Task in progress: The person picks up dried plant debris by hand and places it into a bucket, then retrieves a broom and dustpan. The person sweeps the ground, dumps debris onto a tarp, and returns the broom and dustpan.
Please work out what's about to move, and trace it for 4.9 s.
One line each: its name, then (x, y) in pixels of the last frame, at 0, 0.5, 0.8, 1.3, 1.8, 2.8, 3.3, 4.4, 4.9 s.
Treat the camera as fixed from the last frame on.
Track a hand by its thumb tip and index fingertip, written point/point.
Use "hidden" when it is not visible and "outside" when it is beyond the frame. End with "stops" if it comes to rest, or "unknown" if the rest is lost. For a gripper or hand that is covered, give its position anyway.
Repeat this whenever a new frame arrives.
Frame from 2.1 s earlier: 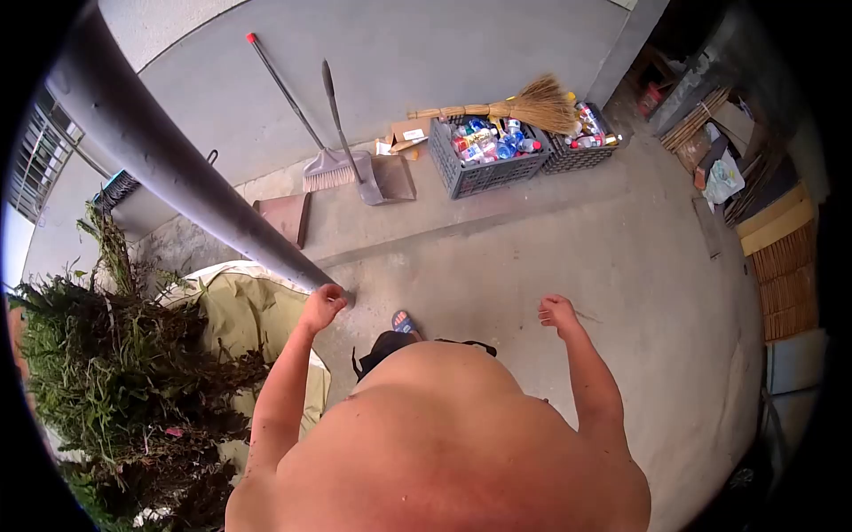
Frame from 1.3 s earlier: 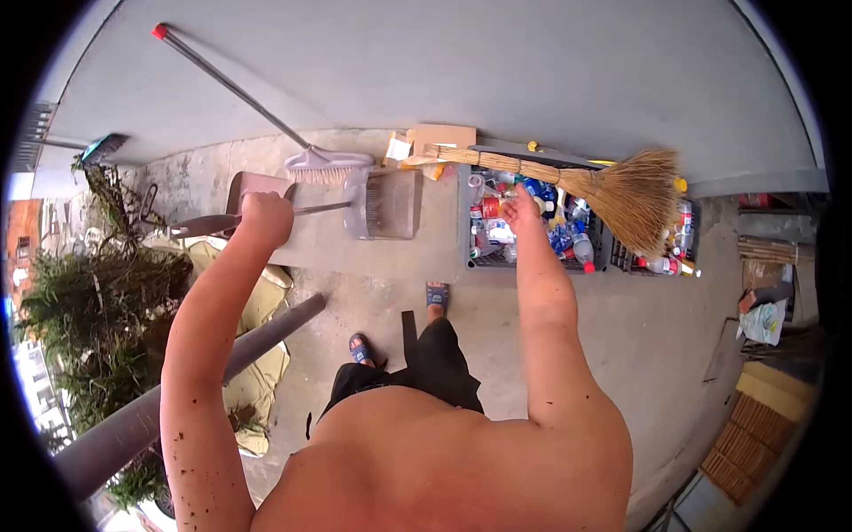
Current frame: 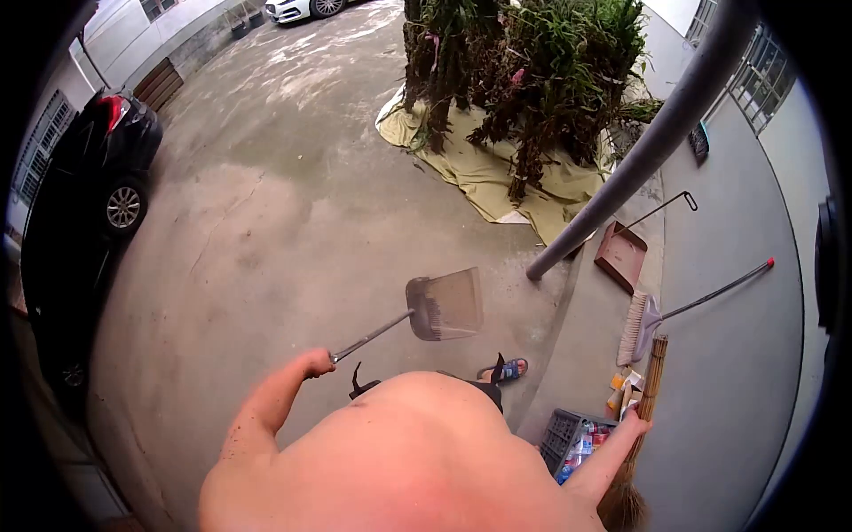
grey long-handled dustpan: (437, 307) (250, 318) (232, 315) (235, 221) (238, 146) (268, 71) (300, 38) outside outside
short straw broom: (631, 459) (611, 350) (531, 260) (428, 182) (356, 132) (324, 58) (349, 32) (406, 1) outside
left hand: (332, 369)/(325, 370) (247, 406)/(247, 408) (235, 392)/(232, 393) (206, 283)/(202, 284) (203, 188)/(201, 187) (243, 87)/(242, 87) (275, 45)/(275, 44) outside outside
right hand: (653, 421)/(651, 410) (597, 309)/(591, 320) (553, 273)/(547, 279) (443, 190)/(442, 198) (359, 124)/(354, 128) (317, 53)/(321, 55) (339, 28)/(342, 30) outside outside

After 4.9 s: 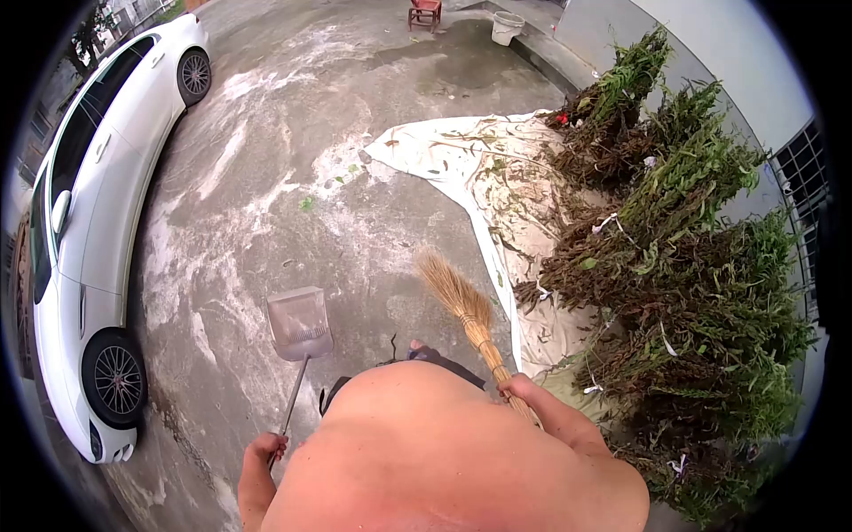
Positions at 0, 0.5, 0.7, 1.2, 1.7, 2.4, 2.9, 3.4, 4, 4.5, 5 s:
grey long-handled dustpan: (301, 330) (305, 161) (321, 111) (364, 48) (396, 20) (430, 2) outside stops
short straw broom: (475, 329) (454, 167) (450, 136) (452, 53) (448, 35) (471, 13) (470, 8) (475, 11) (470, 16) (470, 14) (470, 9)
left hand: (287, 438)/(284, 445) (259, 230)/(253, 232) (269, 160)/(264, 161) (314, 65)/(310, 64) (353, 18)/(350, 18) outside outside stops
right hand: (499, 389)/(502, 392) (456, 215)/(458, 221) (446, 172)/(449, 178) (452, 68)/(455, 72) (445, 38)/(446, 42) (473, 16)/(476, 20) (474, 11)/(477, 14) (480, 14)/(484, 17) stops

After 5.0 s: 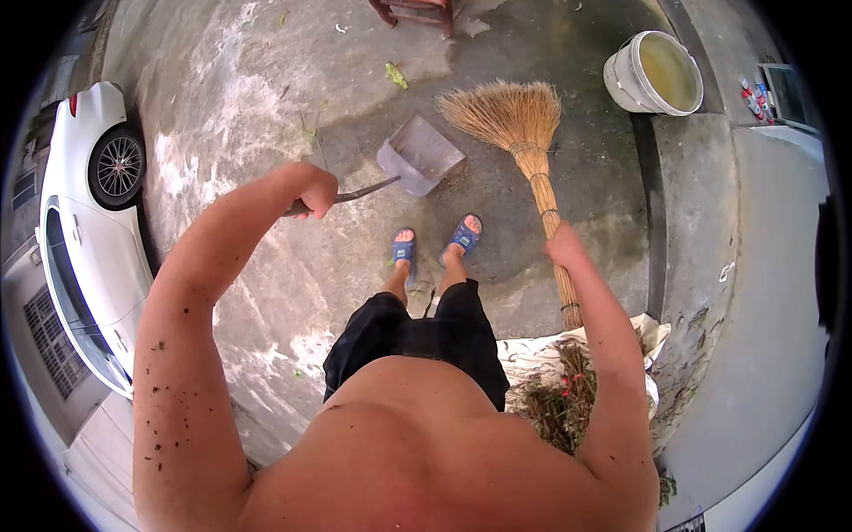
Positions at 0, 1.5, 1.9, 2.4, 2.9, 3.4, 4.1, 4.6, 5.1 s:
grey long-handled dustpan: (415, 160) (316, 199) (304, 203) (324, 220) (354, 260) (411, 328) (426, 355) stops
short straw broom: (530, 161) (456, 243) (398, 259) (411, 256) (386, 342) (415, 402) (404, 388) (399, 375) (401, 375)
left hand: (312, 212)/(313, 210) (226, 221)/(226, 220) (243, 216)/(242, 214) (246, 219)/(248, 217) (234, 252)/(242, 247) (310, 285)/(314, 279) (366, 319)/(366, 312) stops
right hand: (553, 244)/(561, 233) (420, 301)/(434, 302) (392, 338)/(405, 330) (374, 307)/(388, 306) (342, 386)/(354, 384) (373, 399)/(372, 399) (350, 404)/(355, 401) (349, 395)/(354, 392) (354, 380)/(358, 382)

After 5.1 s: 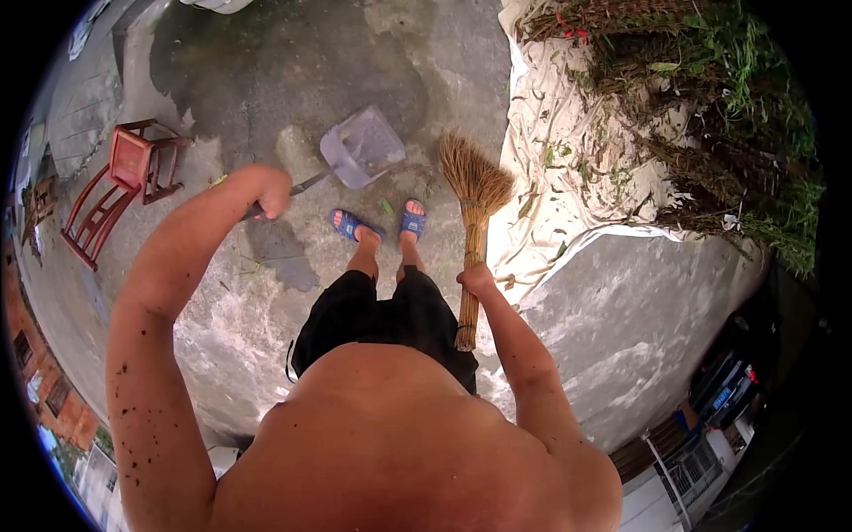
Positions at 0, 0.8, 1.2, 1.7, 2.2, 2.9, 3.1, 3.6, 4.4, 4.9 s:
grey long-handled dustpan: (358, 150) (352, 153) (344, 151) (325, 154) (337, 148) (299, 162) (269, 205) (192, 364) (152, 408) (117, 390)
short straw broom: (475, 215) (454, 184) (463, 179) (429, 171) (473, 117) (423, 184) (423, 197) (302, 254) (112, 327) (78, 313)
left hand: (264, 214)/(263, 215) (261, 217)/(261, 217) (255, 225)/(254, 225) (259, 225)/(255, 227) (250, 225)/(248, 226) (254, 256)/(255, 257) (260, 312)/(262, 314) (242, 423)/(245, 421) (185, 438)/(187, 441) (135, 416)/(136, 419)
right hand: (462, 280)/(474, 276) (459, 251)/(468, 243) (471, 258)/(479, 254) (466, 240)/(473, 234) (461, 183)/(471, 182) (471, 264)/(478, 250) (478, 273)/(482, 265) (348, 293)/(353, 283) (116, 327)/(118, 324) (82, 321)/(84, 318)

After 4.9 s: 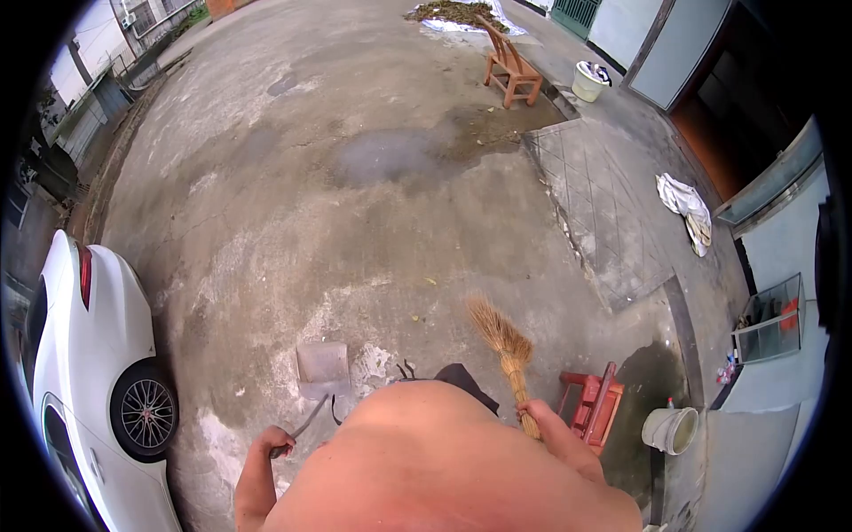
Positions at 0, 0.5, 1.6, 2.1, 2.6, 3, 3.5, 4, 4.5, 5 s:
grey long-handled dustpan: (324, 372) (349, 155) (398, 22) (416, 15) (424, 14) (425, 11) (419, 8) (415, 5) (422, 4) (427, 7)
short straw broom: (511, 360) (490, 181) (447, 39) (450, 38) (440, 27) (454, 36) (440, 27) (431, 22) (454, 23) (442, 18)
left hand: (294, 444)/(291, 447) (296, 203)/(295, 206) (366, 23)/(365, 25) (395, 13)/(394, 14) (404, 9)/(403, 10) (404, 7)/(403, 7) stops
right hand: (516, 407)/(517, 408) (495, 205)/(496, 209) (445, 45)/(445, 47) (442, 40)/(443, 44) (445, 24)/(445, 26) (445, 37)/(447, 41) (436, 24)/(437, 27) (432, 19)/(433, 22) (446, 25)/(447, 26) (442, 14)/(444, 18)

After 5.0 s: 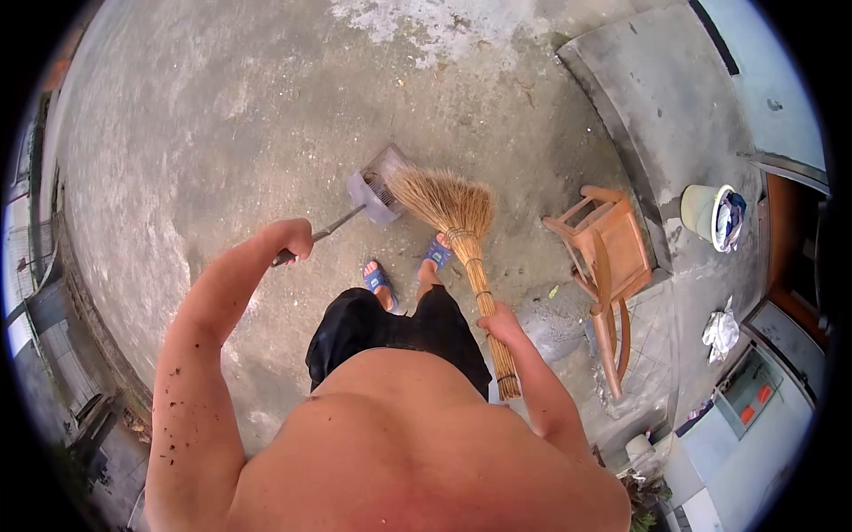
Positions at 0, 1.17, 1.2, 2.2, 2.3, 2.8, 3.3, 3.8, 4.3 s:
grey long-handled dustpan: (378, 189) (322, 18) (322, 8) outside outside outside outside hidden hidden
short straw broom: (463, 241) (501, 126) (505, 117) outside outside outside outside outside outside
left hand: (301, 256)/(296, 256) (218, 97)/(220, 98) (220, 84)/(221, 86) outside outside outside outside unknown
right hand: (481, 323)/(487, 314) (493, 190)/(496, 196) (497, 179)/(500, 186) (425, 24)/(432, 32) (412, 15)/(421, 24) outside/(471, 4) outside outside outside

